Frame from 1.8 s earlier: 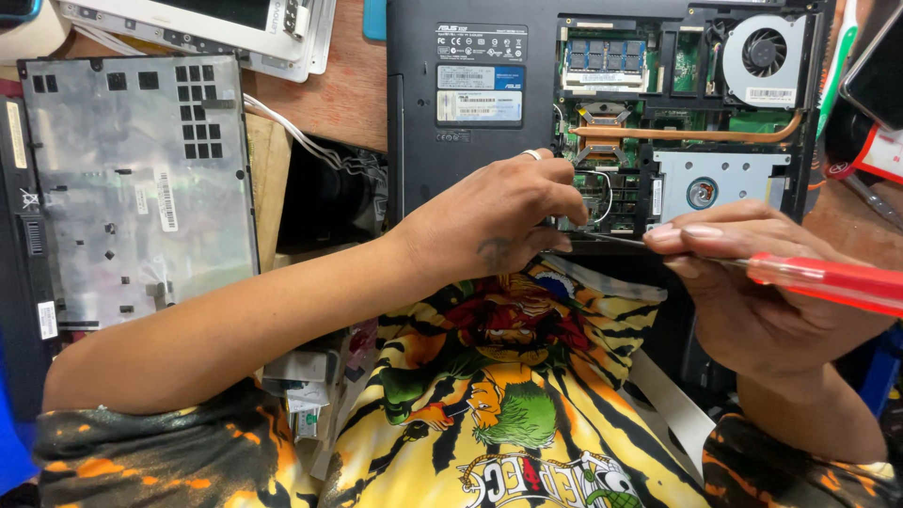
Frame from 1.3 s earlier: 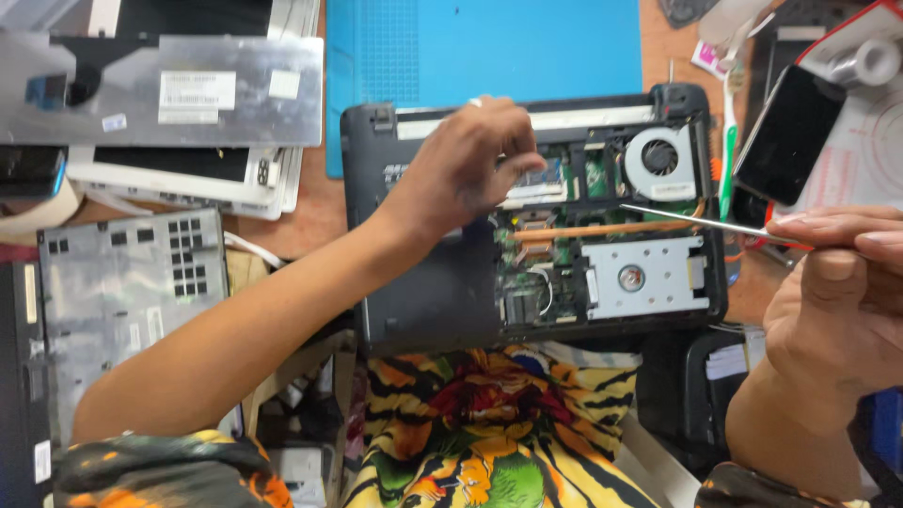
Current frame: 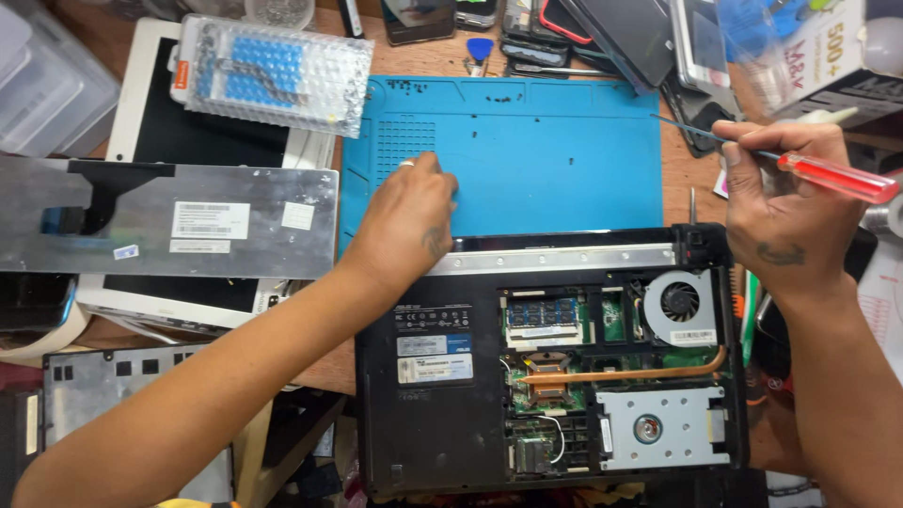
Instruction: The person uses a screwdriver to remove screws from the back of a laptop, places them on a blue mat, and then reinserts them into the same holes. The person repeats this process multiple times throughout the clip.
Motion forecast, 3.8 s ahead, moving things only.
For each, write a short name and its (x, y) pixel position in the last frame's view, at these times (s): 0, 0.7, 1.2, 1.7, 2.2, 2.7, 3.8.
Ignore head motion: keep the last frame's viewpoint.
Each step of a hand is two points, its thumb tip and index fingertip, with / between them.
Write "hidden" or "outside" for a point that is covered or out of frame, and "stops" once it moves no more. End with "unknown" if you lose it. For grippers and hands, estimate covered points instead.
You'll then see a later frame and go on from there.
red-handled screwdriver: (783, 161) (676, 111) (640, 82) (615, 99) (570, 104) (580, 127) (713, 285)
left hand: (441, 211)/(440, 204) (421, 233)/(432, 223) (423, 234)/(435, 222) (425, 231)/(437, 212) (427, 237)/(432, 229) (422, 238)/(436, 217) (417, 214)/(418, 206)
right hand: (728, 144)/(758, 144) (624, 106)/(650, 103) (594, 87)/(614, 77) (569, 101)/(589, 91) (525, 110)/(544, 97) (537, 129)/(557, 118) (654, 264)/(681, 258)

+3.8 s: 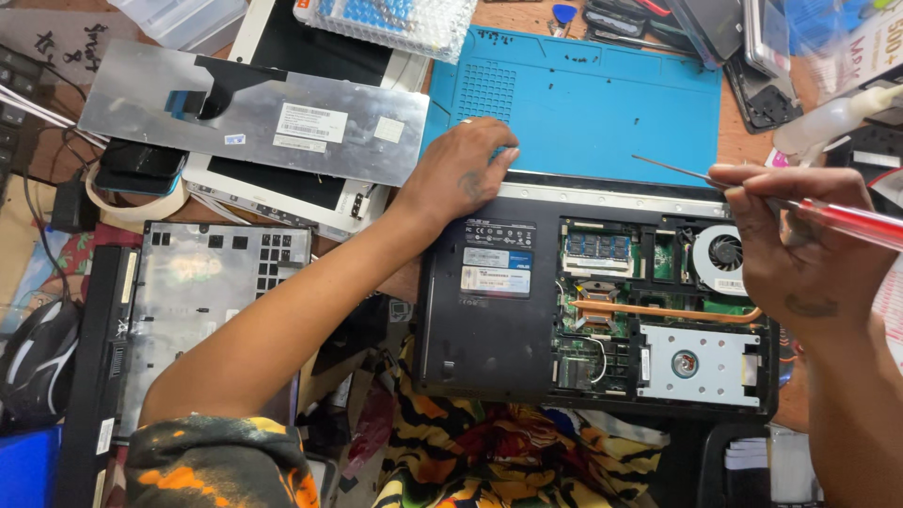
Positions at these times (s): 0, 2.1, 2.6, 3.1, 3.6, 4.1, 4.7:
red-handled screwdriver: (790, 203) (685, 224) (716, 65) (675, 42) (711, 131) (719, 213) (631, 334)
tiny black screw: hidden hidden hidden (577, 72) (548, 141) (542, 211) hidden
left hand: (509, 154)/(508, 152) (454, 287)/(445, 248) (460, 296)/(447, 265) (459, 298)/(454, 240) (502, 199)/(501, 175) (536, 219)/(541, 213) (480, 338)/(470, 334)
right hand: (737, 189)/(765, 179) (740, 266)/(726, 252) (682, 73)/(671, 70) (644, 48)/(635, 49) (693, 134)/(697, 129) (720, 209)/(733, 201) (573, 339)/(590, 319)

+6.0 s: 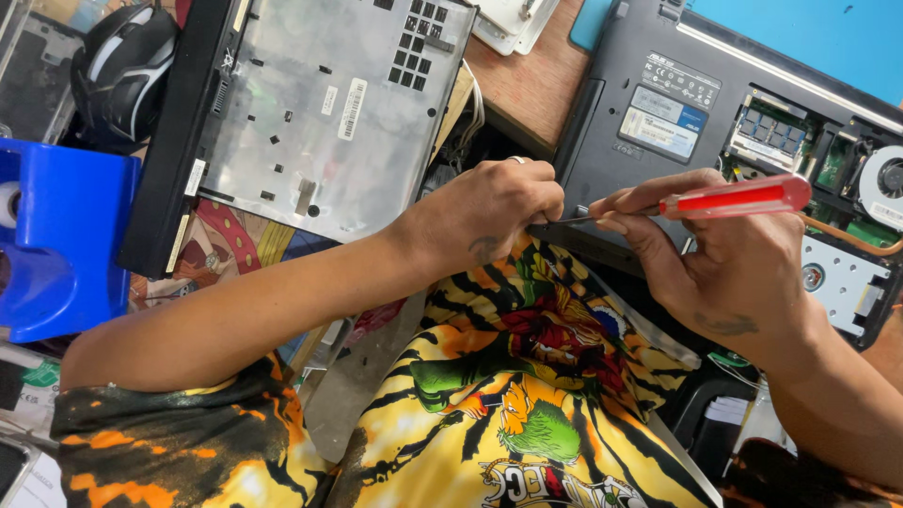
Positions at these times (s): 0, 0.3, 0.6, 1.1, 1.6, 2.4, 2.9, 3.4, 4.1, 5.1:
red-handled screwdriver: (670, 207) (674, 215) (677, 223) (672, 227) (655, 232) (674, 225) (828, 245) outside outside outside
left hand: (528, 214)/(542, 217) (545, 231)/(546, 217) (546, 230)/(544, 213) (527, 212)/(547, 212) (527, 213)/(548, 210) (539, 228)/(553, 214) (593, 210)/(589, 206) unknown
right hand: (621, 214)/(641, 207) (621, 214)/(641, 200) (626, 224)/(639, 212) (624, 230)/(635, 208) (606, 232)/(611, 236) (621, 231)/(609, 210) (726, 235)/(736, 219) outside outside outside

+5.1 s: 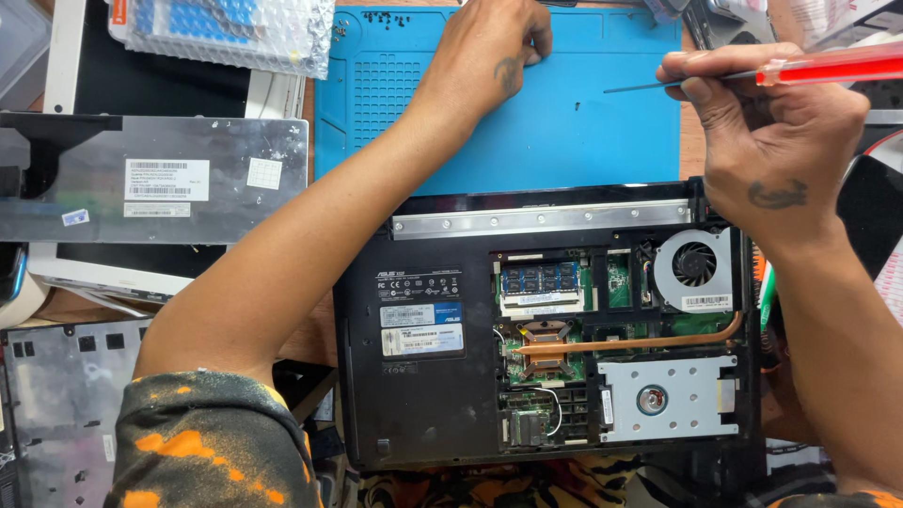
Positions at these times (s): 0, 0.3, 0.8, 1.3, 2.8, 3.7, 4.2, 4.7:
red-handled screwdriver: (762, 75) (770, 73) (766, 64) (767, 30) (823, 56) outside (734, 498) (675, 448)
left hand: (530, 50)/(534, 49) (534, 63)/(530, 62) (518, 52)/(533, 46) (507, 58)/(527, 38) (542, 62)/(543, 52) (464, 455)/(459, 449) (444, 503)/(435, 504) outside
right hand: (693, 80)/(695, 75) (710, 81)/(704, 74) (711, 75)/(704, 67) (696, 50)/(685, 43) (871, 72)/(862, 62) outside/(723, 493) (703, 494)/(707, 492) (681, 457)/(686, 455)

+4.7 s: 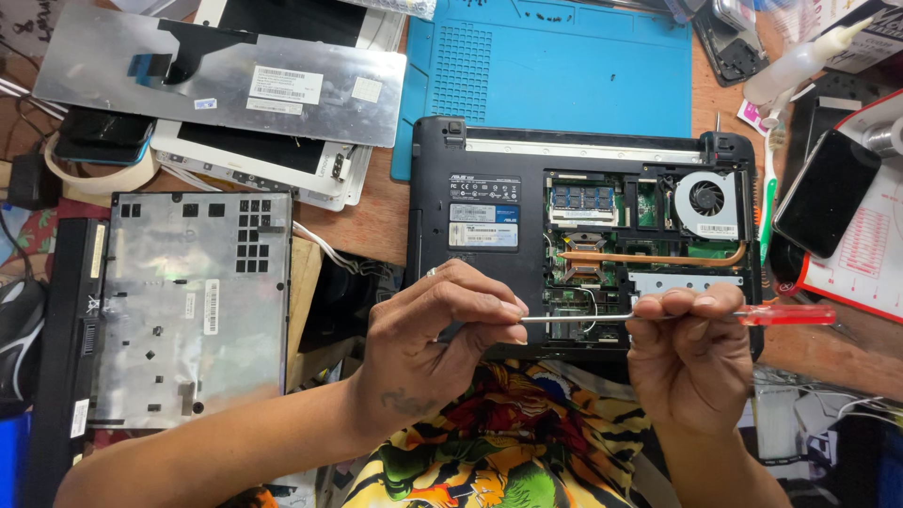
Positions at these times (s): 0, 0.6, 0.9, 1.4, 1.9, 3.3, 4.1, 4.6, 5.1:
red-handled screwdriver: (691, 316) (691, 345) (635, 320) (568, 354) (476, 331) (464, 339) (452, 322) hidden hidden
left hand: (516, 320)/(509, 311) (485, 311)/(475, 301) (439, 319)/(438, 310) (438, 342)/(427, 334) (420, 342)/(408, 341) (410, 342)/(392, 327) (425, 342)/(439, 322) (424, 328)/(428, 323) (421, 329)/(433, 318)
right hand: (696, 325)/(701, 317) (701, 346)/(710, 332) (650, 318)/(649, 315) (545, 342)/(547, 332) (443, 335)/(435, 327) (428, 345)/(437, 340) (433, 332)/(449, 317) (439, 343)/(385, 350) (430, 337)/(401, 309)

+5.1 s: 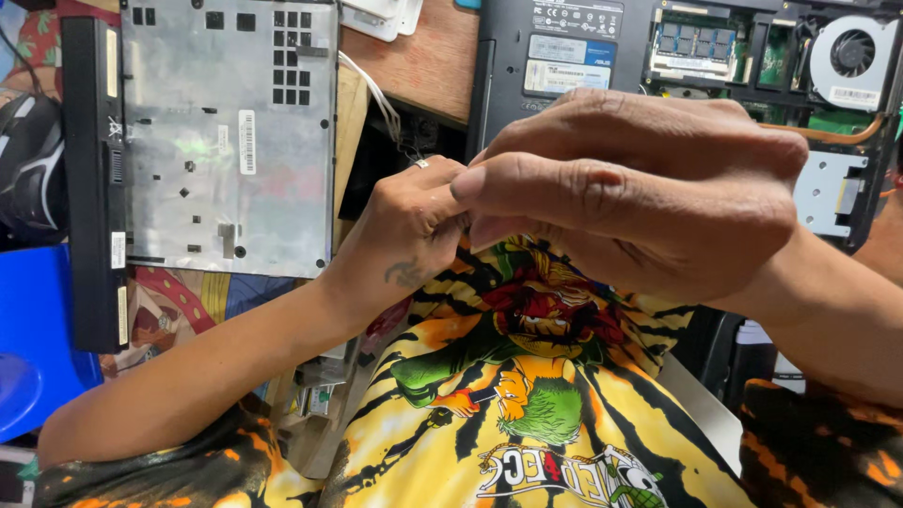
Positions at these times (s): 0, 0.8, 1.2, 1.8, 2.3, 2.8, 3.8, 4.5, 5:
left hand: (468, 209)/(485, 197) outside outside outside outside outside (809, 6)/(782, 11) (850, 20)/(823, 12) (775, 30)/(781, 14)

